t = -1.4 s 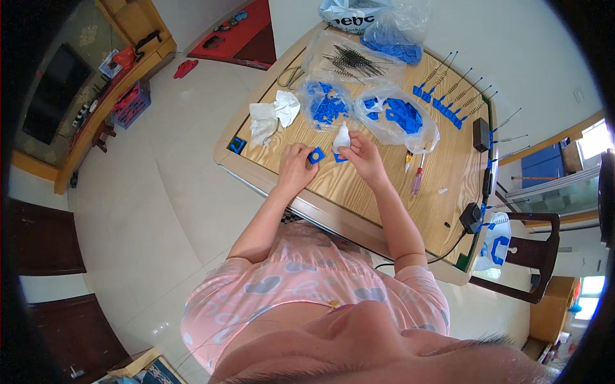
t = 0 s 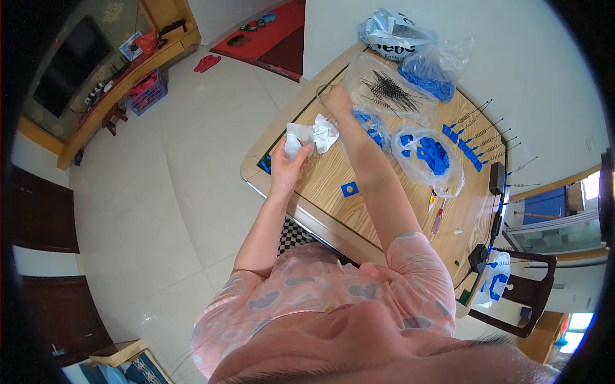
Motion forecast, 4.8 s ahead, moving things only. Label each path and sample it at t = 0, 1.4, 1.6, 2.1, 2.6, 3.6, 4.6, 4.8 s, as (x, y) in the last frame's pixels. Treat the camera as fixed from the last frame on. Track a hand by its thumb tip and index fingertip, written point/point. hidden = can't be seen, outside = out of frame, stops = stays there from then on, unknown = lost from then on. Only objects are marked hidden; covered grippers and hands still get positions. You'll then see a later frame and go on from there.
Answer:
small white glue bottle: (292, 146) (311, 134) (310, 134) (315, 134) (316, 134) (276, 150) (300, 140) (295, 141)
metal scissors: (329, 90) (341, 138) (336, 142) (335, 138) (334, 137) (330, 151) (332, 158) (337, 158)
left hand: (309, 145)/(304, 142) (322, 138)/(321, 134) (320, 136)/(313, 130) (325, 138)/(312, 128) (326, 139)/(314, 127) (285, 148)/(279, 148) (311, 145)/(302, 136) (308, 145)/(299, 137)
right hand: (325, 94)/(340, 87) (346, 162)/(362, 137) (344, 163)/(357, 138) (338, 159)/(354, 134) (340, 158)/(354, 134) (339, 172)/(348, 149) (341, 179)/(347, 152) (347, 181)/(353, 153)

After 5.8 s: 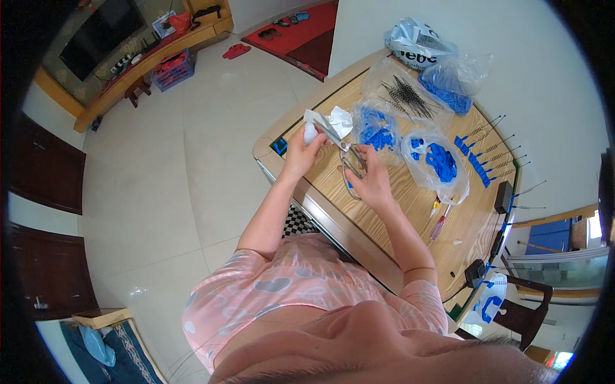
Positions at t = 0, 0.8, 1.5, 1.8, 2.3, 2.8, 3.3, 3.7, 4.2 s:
small white glue bottle: (310, 133) (316, 134) (316, 135) (317, 134) (305, 136) (288, 147) (300, 147) (298, 147) (301, 135)
left hand: (325, 136)/(322, 132) (329, 137)/(323, 129) (329, 141)/(326, 128) (330, 140)/(327, 129) (320, 140)/(313, 134) (299, 147)/(294, 144) (311, 147)/(305, 144) (311, 148)/(304, 145) (313, 135)/(303, 134)

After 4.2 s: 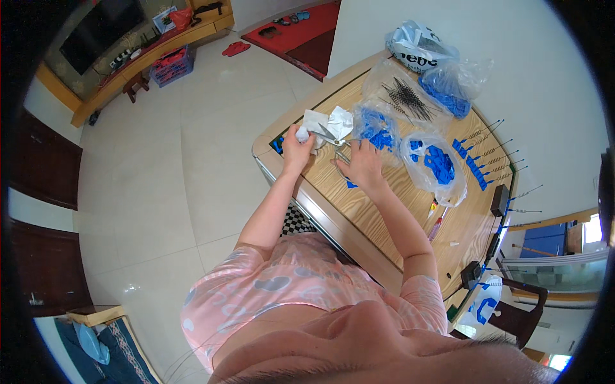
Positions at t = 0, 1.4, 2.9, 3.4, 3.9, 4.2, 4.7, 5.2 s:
small white glue bottle: (302, 134) (302, 140) (298, 122) (303, 124) (305, 127) (305, 126) (304, 123) (305, 132)
metal scissors: (338, 144) (351, 151) (342, 148) (341, 149) (345, 146) (341, 148) (346, 153) (358, 152)
left hand: (314, 135)/(304, 133) (314, 143)/(307, 138) (317, 123)/(309, 121) (321, 127)/(313, 123) (322, 131)/(315, 127) (323, 128)/(315, 126) (321, 127)/(313, 125) (318, 132)/(309, 132)
right hand: (337, 163)/(354, 145) (352, 172)/(367, 151) (340, 155)/(343, 166) (339, 152)/(338, 163) (344, 147)/(340, 159) (339, 152)/(338, 163) (353, 151)/(339, 168) (352, 165)/(360, 155)

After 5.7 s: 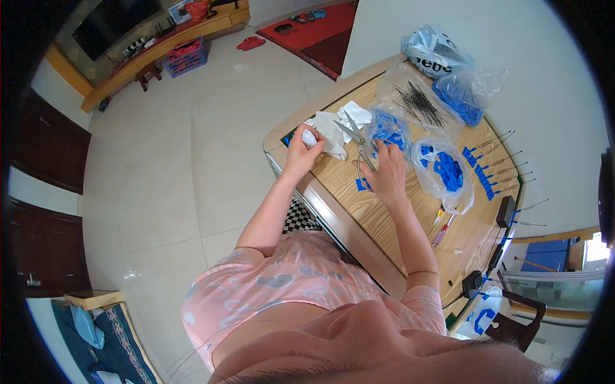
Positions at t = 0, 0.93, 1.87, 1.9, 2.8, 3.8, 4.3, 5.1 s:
small white glue bottle: (309, 138) (319, 142) (324, 144) (325, 144) (327, 151) (323, 153) stops
metal scissors: (362, 142) (346, 154) (356, 145) (355, 145) (353, 145) (353, 149) (352, 150) (369, 145)
left hand: (325, 142)/(316, 136) (331, 144)/(322, 131) (337, 150)/(334, 148) (338, 150)/(335, 149) (340, 158)/(337, 159) (334, 161)/(331, 164) (330, 167)/(327, 167) (334, 168)/(330, 169)
right hand: (362, 165)/(379, 142) (349, 176)/(364, 154) (361, 169)/(374, 144) (360, 169)/(373, 144) (361, 168)/(374, 139) (357, 173)/(368, 144) (357, 173)/(369, 144) (363, 168)/(377, 144)

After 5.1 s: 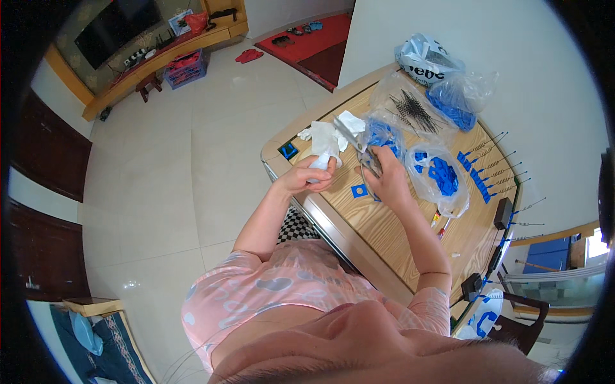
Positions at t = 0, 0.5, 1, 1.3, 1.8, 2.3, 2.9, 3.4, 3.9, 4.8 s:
metal scissors: (362, 152) (353, 151) (352, 154) (358, 151) (353, 154) (361, 147) (366, 141) (349, 154) stops
left hand: (329, 175)/(325, 176) (333, 160)/(331, 152) (328, 157)/(322, 143) (332, 158)/(326, 151) (335, 164)/(332, 165) (336, 162)/(333, 163) (338, 161)/(333, 159) (332, 169)/(329, 171) stops
right hand: (357, 175)/(370, 151) (361, 173)/(372, 147) (358, 175)/(367, 156) (360, 172)/(371, 152) (358, 175)/(369, 152) (361, 170)/(376, 145) (363, 166)/(381, 139) (351, 176)/(364, 144) (350, 178)/(359, 146) (358, 175)/(368, 147)

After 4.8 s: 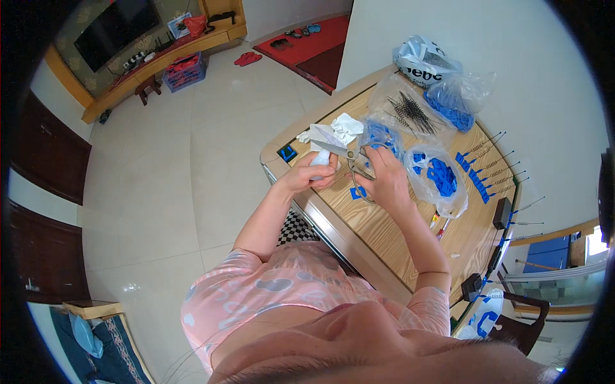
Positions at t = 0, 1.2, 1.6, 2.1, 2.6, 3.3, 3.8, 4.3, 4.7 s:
small white glue bottle: (321, 159) (326, 163) (323, 157) (324, 154) (326, 155) (327, 153) (327, 152) (324, 145) (323, 152)
left hand: (332, 169)/(327, 172) (329, 154)/(335, 162) (340, 167)/(335, 157) (340, 162)/(338, 146) (339, 162)/(333, 148) (339, 159)/(330, 147) (338, 158)/(329, 148) (332, 151)/(333, 144) (337, 155)/(334, 146)
right hand: (357, 176)/(367, 149) (356, 172)/(370, 140) (354, 172)/(368, 141) (357, 172)/(368, 148) (355, 173)/(370, 148) (357, 173)/(372, 149) (353, 174)/(358, 164) (359, 172)/(371, 152) (354, 173)/(369, 149)

